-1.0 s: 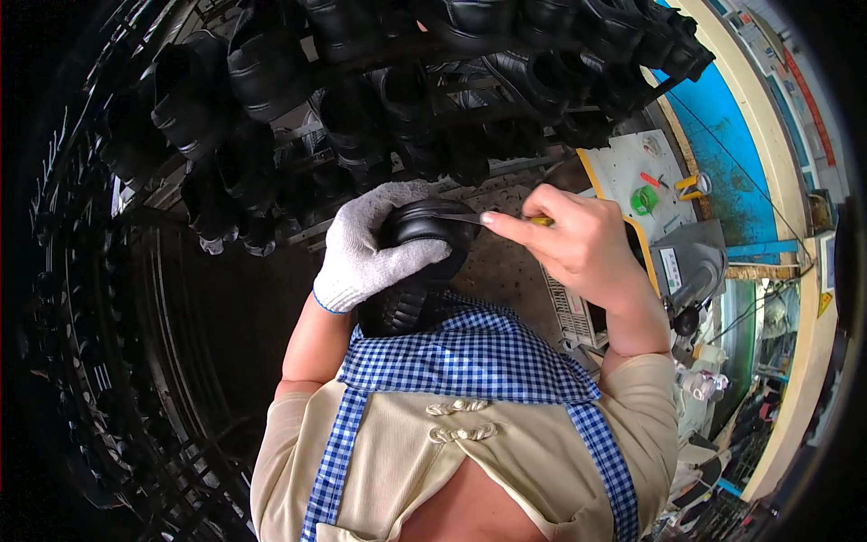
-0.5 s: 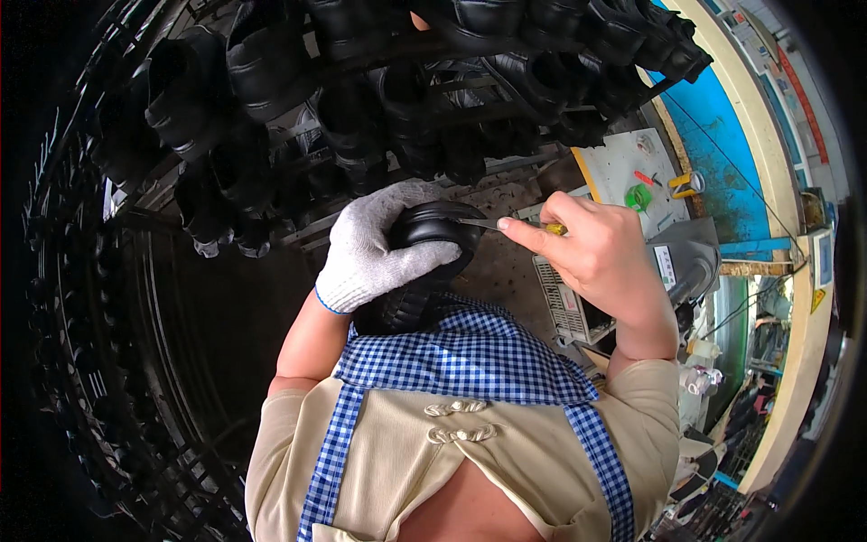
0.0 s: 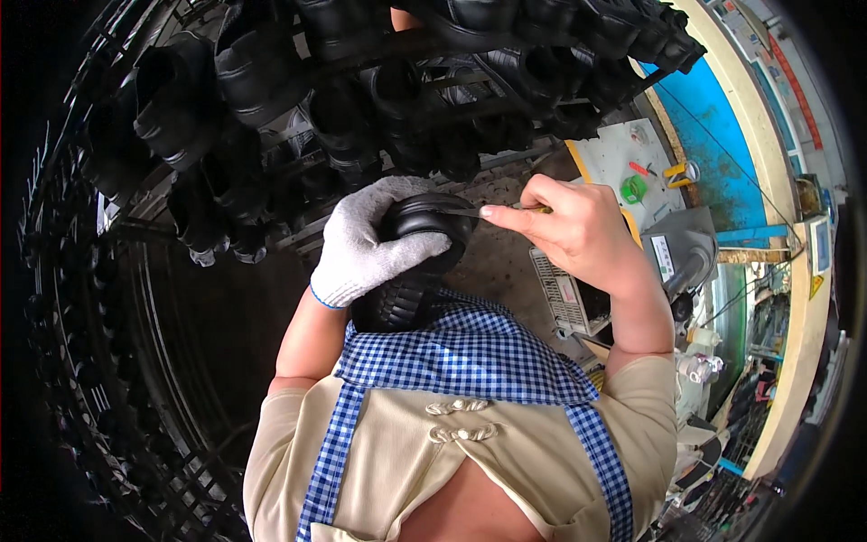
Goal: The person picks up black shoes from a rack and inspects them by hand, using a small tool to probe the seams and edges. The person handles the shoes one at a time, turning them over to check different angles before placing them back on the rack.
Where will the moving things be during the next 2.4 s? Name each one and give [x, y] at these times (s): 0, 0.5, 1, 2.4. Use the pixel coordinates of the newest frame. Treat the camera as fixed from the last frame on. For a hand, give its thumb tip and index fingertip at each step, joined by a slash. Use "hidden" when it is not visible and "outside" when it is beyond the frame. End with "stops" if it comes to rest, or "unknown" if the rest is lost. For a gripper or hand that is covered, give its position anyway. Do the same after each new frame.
black shoe: [412, 257] [421, 254] [423, 250] [430, 254]
small yellow-handled knife: [493, 213] [507, 218] [501, 214] [511, 215]
left hand: [441, 244]/[428, 195] [452, 246]/[441, 199] [456, 242]/[445, 195] [464, 249]/[451, 205]
right hand: [521, 225]/[491, 215] [538, 233]/[508, 220] [534, 231]/[500, 216] [547, 227]/[510, 212]

